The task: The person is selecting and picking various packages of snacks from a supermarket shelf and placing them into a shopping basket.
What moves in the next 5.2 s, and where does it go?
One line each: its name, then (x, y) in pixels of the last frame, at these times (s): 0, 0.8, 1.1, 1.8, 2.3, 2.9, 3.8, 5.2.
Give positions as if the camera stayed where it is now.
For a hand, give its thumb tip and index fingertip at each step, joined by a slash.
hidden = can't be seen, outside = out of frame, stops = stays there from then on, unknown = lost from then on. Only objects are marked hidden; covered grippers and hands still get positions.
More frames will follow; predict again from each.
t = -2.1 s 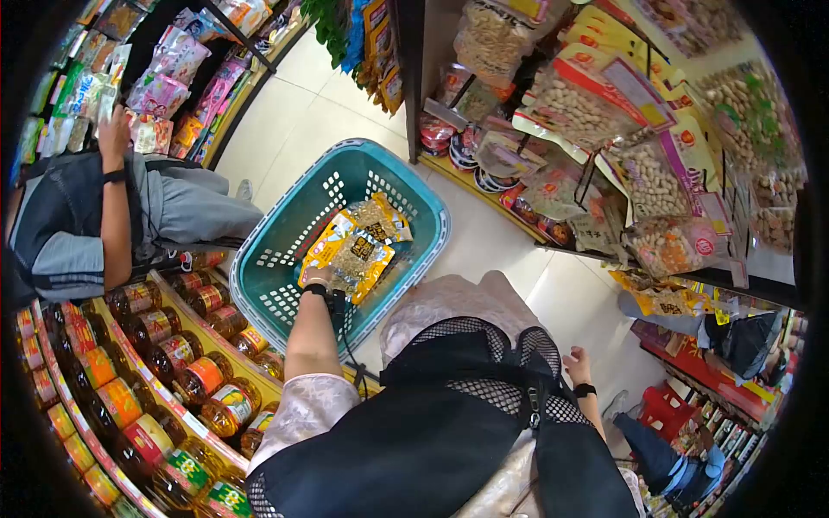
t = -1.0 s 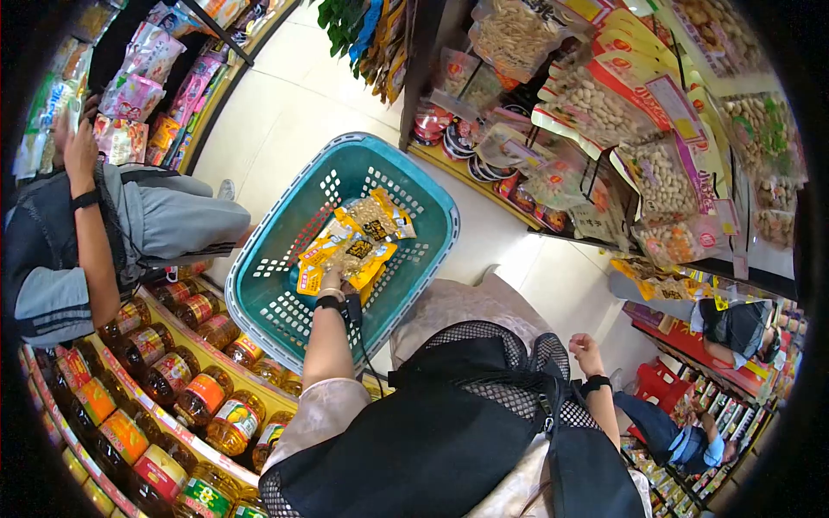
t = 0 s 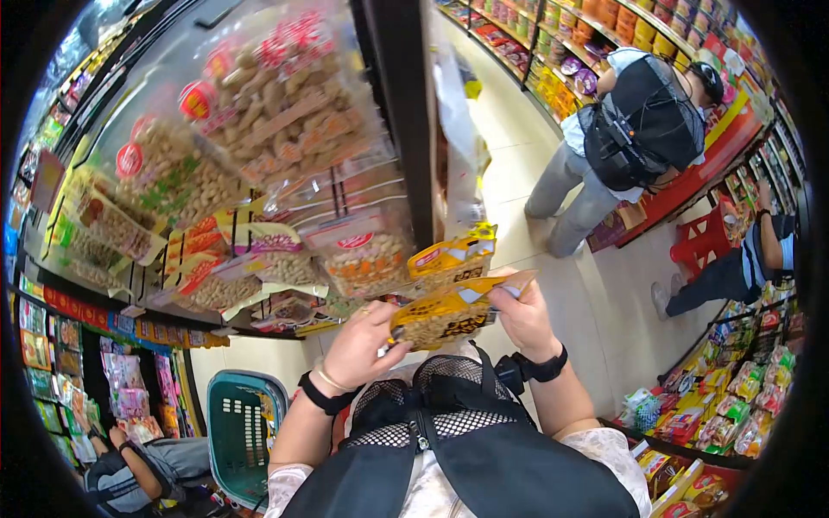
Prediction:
yellow peanut pouch: (453, 315) (479, 267) (472, 267) (465, 275) (459, 263) (482, 265) stops
yellow peanut pouch: (274, 404) (274, 404) (274, 404) (274, 404) (274, 404) (274, 404) (265, 406) (257, 406)
left hand: (399, 344)/(403, 321) (472, 201)/(465, 206) (470, 211)/(466, 217) (470, 216)/(471, 227) (467, 246)/(464, 223) (301, 370)/(296, 352) (266, 402)/(261, 394) (217, 419)/(215, 411)
right hand: (483, 291)/(479, 274) (519, 248)/(515, 242) (504, 239)/(499, 235) (496, 248)/(490, 244) (495, 254)/(509, 234) (468, 353)/(476, 336) (387, 425)/(393, 420) (291, 393)/(271, 360)

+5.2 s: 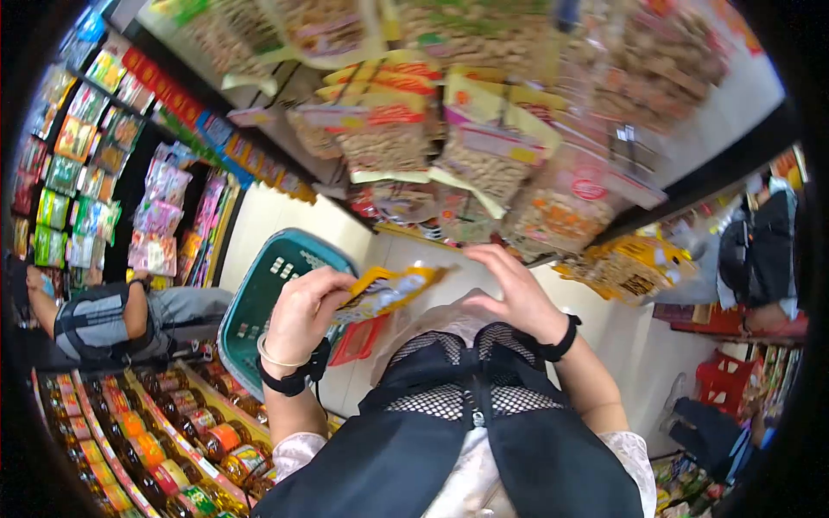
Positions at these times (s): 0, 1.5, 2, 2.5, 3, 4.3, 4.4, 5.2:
yellow peanut pouch: (386, 293) (707, 265) (695, 265) (692, 270) (691, 270) (663, 248) (658, 250) (645, 259)
left hand: (342, 293)/(348, 281) (717, 213)/(707, 218) (715, 215)/(705, 221) (716, 216)/(706, 222) (719, 219)/(708, 224) (496, 271)/(499, 258) (458, 275)/(461, 265) (414, 279)/(421, 272)
right hand: (469, 299)/(472, 251) (709, 268)/(709, 256) (699, 267)/(697, 258) (701, 269)/(699, 259) (705, 266)/(704, 257) (695, 272)/(710, 272) (682, 271)/(693, 271) (695, 259)/(694, 263)

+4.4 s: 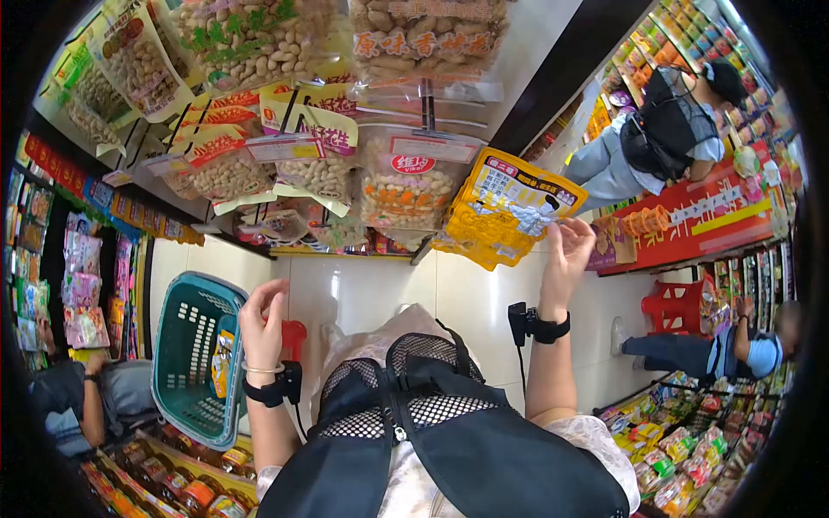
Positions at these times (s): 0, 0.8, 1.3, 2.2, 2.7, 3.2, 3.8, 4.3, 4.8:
yellow peanut pouch: (513, 207) (494, 220) (575, 250) (497, 283) (524, 257) (544, 224) (537, 220) (525, 224) (525, 224)
left hand: (282, 290)/(284, 280) (249, 303)/(255, 295) (354, 299)/(364, 280) (462, 289)/(487, 258) (507, 234)/(509, 189) (552, 167)/(568, 140) (552, 161)/(565, 144) (532, 175)/(556, 138) (226, 284)/(232, 272)
right hand: (554, 222)/(572, 217) (567, 204)/(568, 209) (662, 255)/(651, 248) (518, 299)/(519, 300) (568, 240)/(574, 226) (582, 202)/(586, 189) (580, 191)/(582, 181) (571, 209)/(595, 201) (372, 272)/(373, 265)

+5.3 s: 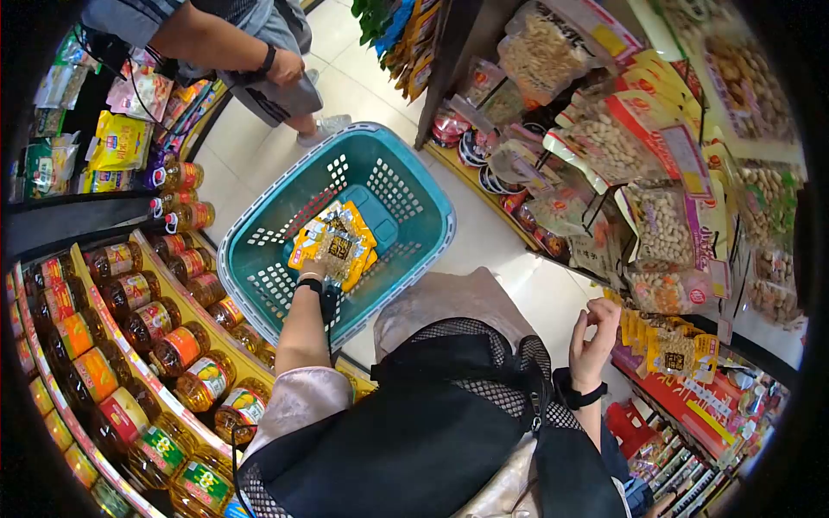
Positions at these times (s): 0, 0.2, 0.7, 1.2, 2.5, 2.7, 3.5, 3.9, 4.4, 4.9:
yellow peanut pouch: (332, 246) (330, 244) (327, 243) (328, 248) (726, 413) (712, 390) (702, 356) stops
yellow peanut pouch: hidden hidden hidden hidden hidden hidden hidden (355, 250) (355, 250) (339, 244)
left hand: (324, 257)/(315, 256) (333, 253)/(323, 258) (330, 249)/(333, 258) (317, 256)/(318, 254) (735, 367)/(745, 350) (743, 368)/(745, 353) (755, 365)/(744, 353) (710, 395)/(722, 382) (366, 222)/(359, 210) (334, 262)/(325, 266)
right hand: (586, 312)/(592, 302) (565, 308)/(567, 298) (532, 307)/(530, 297) (553, 314)/(551, 309) (727, 426)/(730, 418) (723, 394)/(727, 387) (716, 365)/(718, 360) (717, 394)/(722, 402) (662, 354)/(676, 364) (520, 285)/(516, 275)

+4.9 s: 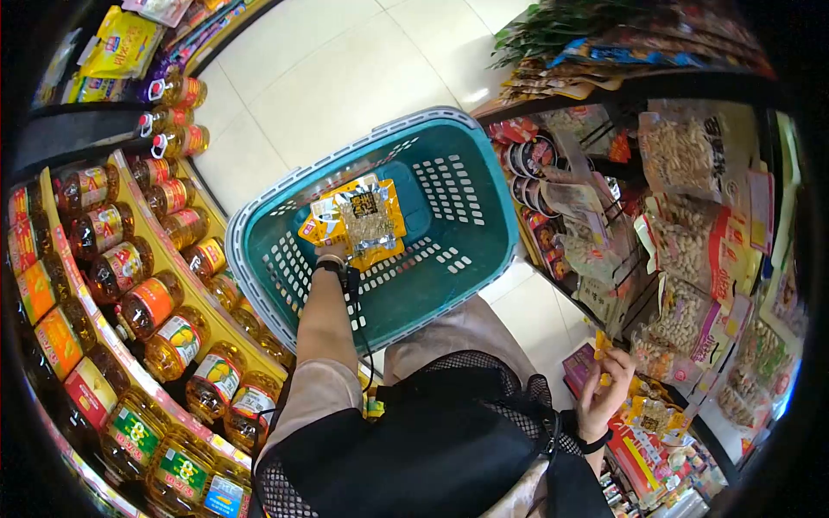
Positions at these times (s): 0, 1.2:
yellow peanut pouch: (355, 219) (618, 398)
left hand: (345, 239)/(330, 238) (598, 407)/(611, 399)
right hand: (598, 363)/(603, 359) (602, 407)/(641, 368)

